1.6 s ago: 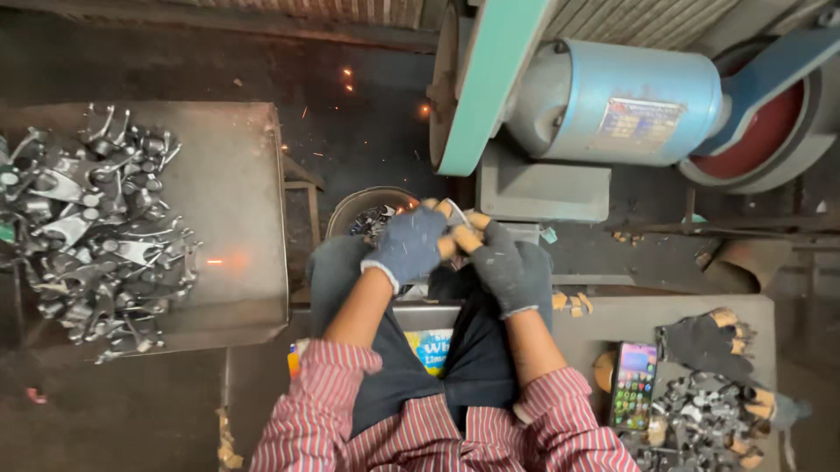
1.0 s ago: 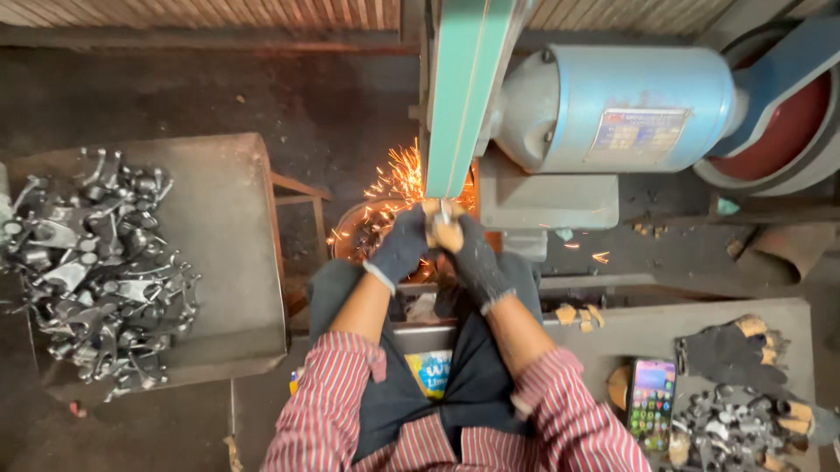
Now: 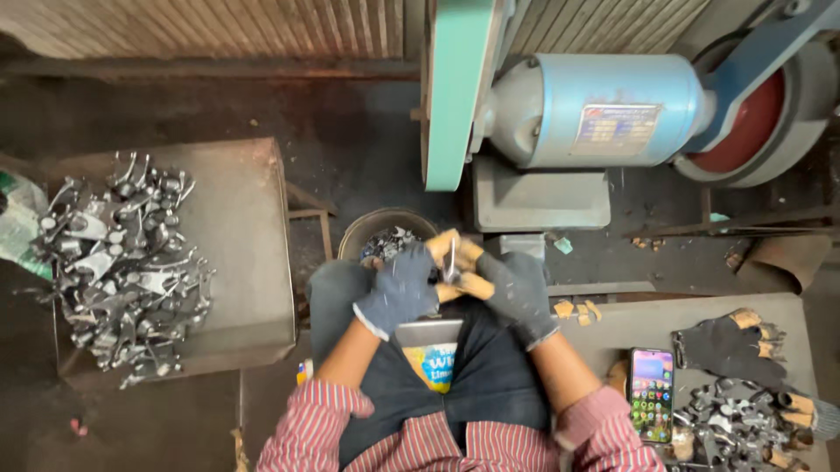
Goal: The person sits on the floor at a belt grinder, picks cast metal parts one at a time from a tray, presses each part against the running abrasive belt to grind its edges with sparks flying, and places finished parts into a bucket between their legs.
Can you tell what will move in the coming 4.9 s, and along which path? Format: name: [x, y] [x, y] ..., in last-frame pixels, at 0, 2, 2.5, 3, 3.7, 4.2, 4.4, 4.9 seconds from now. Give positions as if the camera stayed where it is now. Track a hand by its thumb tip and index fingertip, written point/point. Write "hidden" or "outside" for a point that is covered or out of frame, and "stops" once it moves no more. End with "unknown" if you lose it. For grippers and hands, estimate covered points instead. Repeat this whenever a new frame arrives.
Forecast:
cast metal shift fork: [451, 261] [481, 190] hidden hidden hidden hidden hidden hidden
cast metal shift fork: hidden hidden [206, 278] [447, 276] [432, 207] [451, 203] [469, 204] [449, 201]
left hand: [460, 289]/[462, 250] [477, 202]/[476, 205] [236, 280]/[226, 268] [455, 302]/[438, 265] [429, 218]/[433, 214] [445, 208]/[447, 205] [466, 210]/[466, 207] [441, 224]/[443, 217]
right hand: [463, 281]/[461, 246] [474, 202]/[472, 194] [401, 309]/[398, 278] [453, 261]/[444, 261] [442, 213]/[434, 216] [459, 204]/[449, 209] [482, 204]/[473, 207] [444, 209]/[438, 209]

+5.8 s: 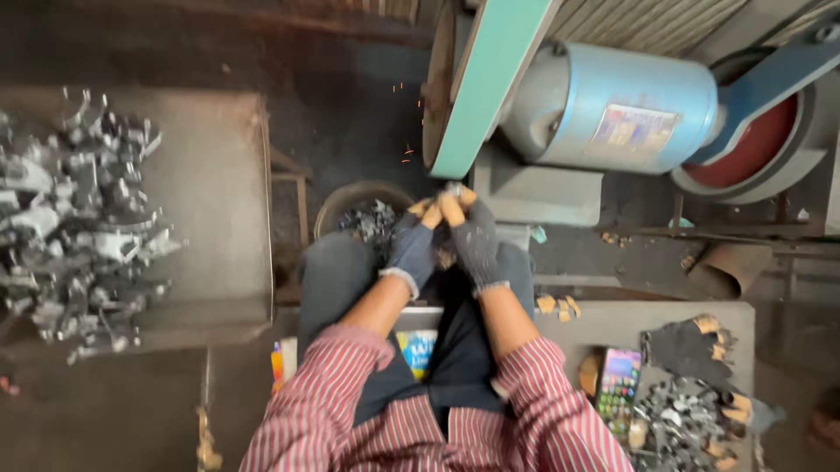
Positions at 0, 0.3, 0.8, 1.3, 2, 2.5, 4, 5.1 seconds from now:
cast metal shift fork: [451, 191] [437, 185] [455, 185] [461, 202] [442, 195] [444, 233] [439, 226] [474, 182]
left hand: [438, 203]/[444, 198] [428, 191]/[436, 185] [449, 188]/[446, 188] [453, 214]/[453, 202] [443, 205]/[452, 194] [442, 254]/[448, 208] [442, 246]/[448, 210] [479, 197]/[477, 196]
right hand: [449, 193]/[441, 194] [437, 187]/[435, 190] [463, 188]/[454, 189] [459, 217]/[459, 208] [430, 204]/[425, 202] [435, 243]/[444, 207] [446, 234]/[445, 212] [476, 176]/[457, 173]

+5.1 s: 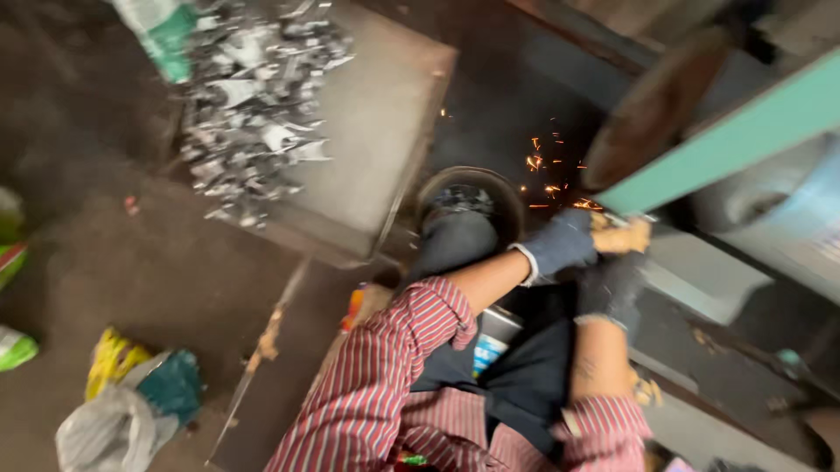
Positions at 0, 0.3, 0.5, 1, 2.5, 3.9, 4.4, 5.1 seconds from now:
cast metal shift fork: [622, 222] [527, 227] hidden hidden hidden hidden hidden hidden
cast metal shift fork: [306, 151] [314, 153] [319, 154] [465, 204] [624, 230] [591, 210] [593, 209] [618, 230]
left hand: [626, 241]/[621, 237] [342, 153]/[340, 141] [337, 170]/[340, 154] [459, 220]/[459, 186] [601, 244]/[602, 236] [571, 223]/[586, 224] [583, 211]/[584, 209] [607, 236]/[597, 236]
right hand: [629, 217]/[609, 205] [583, 258]/[586, 249] [499, 276]/[507, 253] [497, 266]/[496, 243] [634, 241]/[633, 228] [581, 212]/[573, 214] [596, 217]/[585, 214] [606, 259]/[620, 237]

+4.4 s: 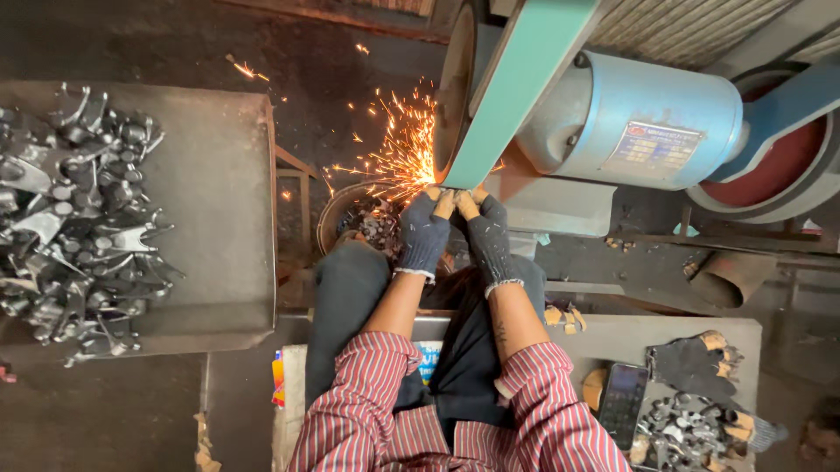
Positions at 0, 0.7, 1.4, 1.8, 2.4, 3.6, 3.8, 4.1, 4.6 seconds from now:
cast metal shift fork: [454, 189] [476, 201] [448, 207] [451, 209] [455, 265] [462, 220] [434, 205] [480, 193] [478, 206]
left hand: [448, 193]/[450, 190] [474, 209]/[468, 210] [449, 201]/[462, 203] [449, 227]/[457, 208] [465, 299]/[473, 253] [455, 235]/[460, 215] [435, 200]/[433, 196] [470, 208]/[469, 205] [419, 225]/[422, 216]
right hand: [461, 194]/[454, 194] [479, 230]/[482, 206] [436, 221]/[437, 207] [450, 217]/[434, 220] [452, 289]/[454, 256] [461, 219]/[450, 219] [442, 199]/[439, 197] [484, 203]/[471, 202] [505, 192]/[501, 184]

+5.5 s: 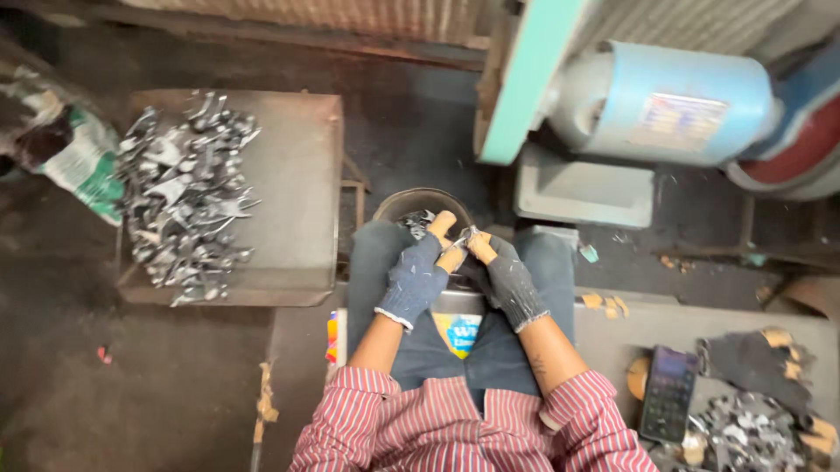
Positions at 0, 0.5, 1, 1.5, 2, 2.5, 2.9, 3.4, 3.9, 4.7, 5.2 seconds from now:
cast metal shift fork: [463, 239] [479, 182] [500, 186] [522, 186] [506, 205] [480, 183] [489, 186] [495, 185] [497, 186] [516, 189] [493, 220]
left hand: [455, 254]/[446, 222] [482, 190]/[472, 191] [500, 191]/[501, 188] [520, 197]/[526, 193] [490, 223]/[491, 206] [477, 195]/[473, 191] [491, 197]/[482, 197] [494, 198]/[510, 199] [490, 197]/[496, 188] [511, 192]/[509, 192] [493, 241]/[490, 210]
right hand: [474, 237]/[460, 241] [488, 171]/[471, 174] [512, 187]/[498, 191] [533, 191]/[526, 188] [497, 215]/[511, 195] [482, 182]/[472, 187] [499, 179]/[482, 187] [497, 186]/[491, 195] [495, 186]/[490, 191] [523, 187]/[516, 190] [488, 232]/[492, 225]

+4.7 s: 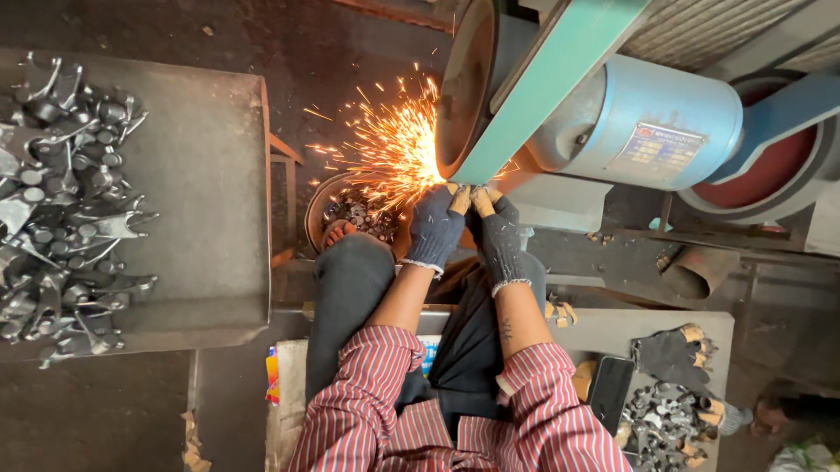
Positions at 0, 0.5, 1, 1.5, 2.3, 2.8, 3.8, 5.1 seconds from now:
cast metal shift fork: [470, 187] [447, 227] [444, 201] [455, 230] [447, 200] [450, 194] [482, 195] hidden
left hand: [465, 192]/[461, 190] [446, 251]/[444, 216] [443, 189]/[456, 196] [447, 257]/[455, 215] [460, 179]/[469, 188] [447, 217]/[456, 200] [473, 218]/[470, 209] [221, 235]/[224, 224]
right hand: [478, 187]/[469, 187] [441, 242]/[445, 230] [432, 214]/[431, 194] [447, 252]/[452, 201] [443, 192]/[430, 181] [436, 209]/[444, 182] [493, 195]/[477, 193] [387, 304]/[390, 271]

